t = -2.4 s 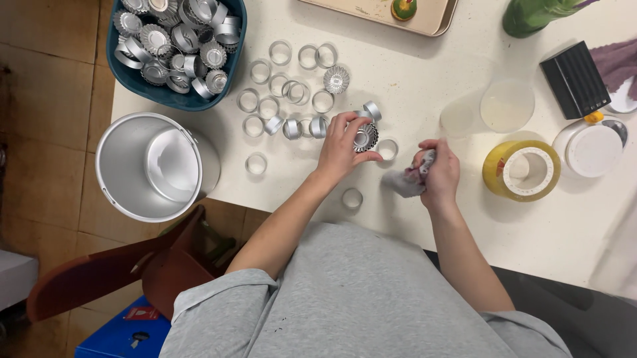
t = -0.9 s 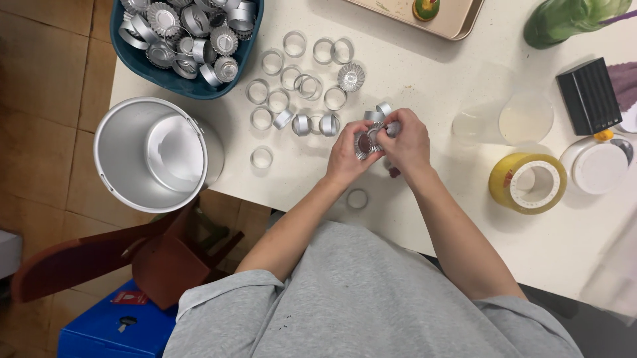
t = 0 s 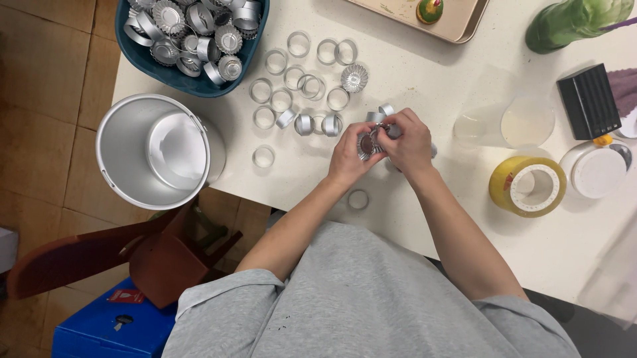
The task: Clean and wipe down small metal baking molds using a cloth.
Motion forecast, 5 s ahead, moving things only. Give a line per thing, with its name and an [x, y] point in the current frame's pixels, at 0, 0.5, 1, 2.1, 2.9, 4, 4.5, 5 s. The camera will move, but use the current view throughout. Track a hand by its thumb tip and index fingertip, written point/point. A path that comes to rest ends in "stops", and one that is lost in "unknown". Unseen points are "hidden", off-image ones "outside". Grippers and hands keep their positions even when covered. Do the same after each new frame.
gray and purple cloth: [396, 139] [401, 135] [399, 133] [430, 186] [388, 165] [405, 238] [302, 152] [334, 159]
stack of fluted metal tart molds: [370, 143] [375, 146] [375, 143] [395, 137] stops
fluted metal tart mold: hidden hidden hidden hidden hidden outside [260, 58] [316, 114]
left hand: [386, 155]/[368, 126] [390, 158]/[373, 128] [392, 155]/[374, 125] [408, 148]/[400, 101] [378, 167]/[382, 171] [215, 12]/outside [279, 137]/[298, 132] [308, 140]/[327, 138]
right hand: [381, 129]/[386, 123] [390, 126]/[387, 122] [384, 128]/[389, 122] [470, 156]/[449, 175] [401, 186]/[393, 184] [441, 238]/[433, 247] [284, 181]/[288, 159] [307, 208]/[315, 167]

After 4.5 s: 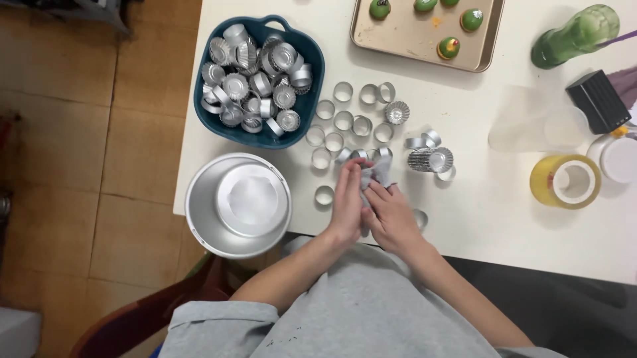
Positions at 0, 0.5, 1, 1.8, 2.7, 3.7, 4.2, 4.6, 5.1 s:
gray and purple cloth: [375, 179] [405, 181] [428, 193] [432, 163] [486, 205] [447, 169] [446, 176] [447, 173] [498, 201]
fluted metal tart mold: [325, 104] [381, 144] [435, 184] [470, 185] [469, 156] stops
small metal ring mold: hidden hidden hidden hidden hidden [444, 174] [444, 189] [447, 189] [386, 124]
left hand: [353, 168]/[368, 162] [380, 168]/[395, 164] [413, 169]/[415, 172] [454, 179]/[445, 183] [283, 103]/[273, 102] [432, 164]/[428, 160] [431, 182]/[427, 186] [425, 189]/[430, 177] [291, 101]/[284, 97]
right hand: [362, 208]/[361, 188] [387, 230]/[387, 191] [429, 193]/[425, 181] [462, 189]/[456, 173] [509, 204]/[512, 185] [451, 187]/[449, 163] [458, 182]/[448, 177] [459, 181]/[451, 176] [528, 187]/[504, 175]

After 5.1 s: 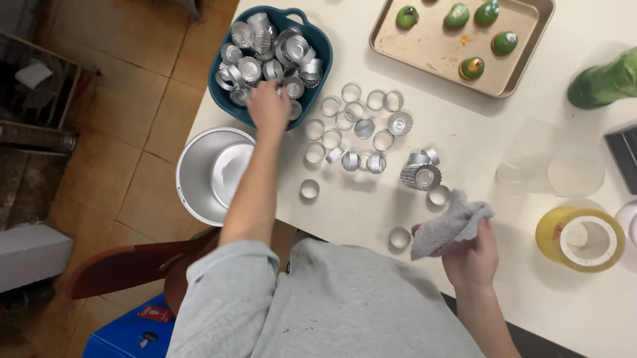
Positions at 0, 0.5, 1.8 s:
gray and purple cloth: [450, 225] [405, 213] [388, 242]
small metal ring mold: hidden [326, 137] [386, 230]
left hand: [285, 88]/[280, 84] [329, 147]/[323, 152] [381, 231]/[381, 230]
right hand: [482, 217]/[461, 200] [436, 205]/[419, 190] [394, 226]/[385, 213]

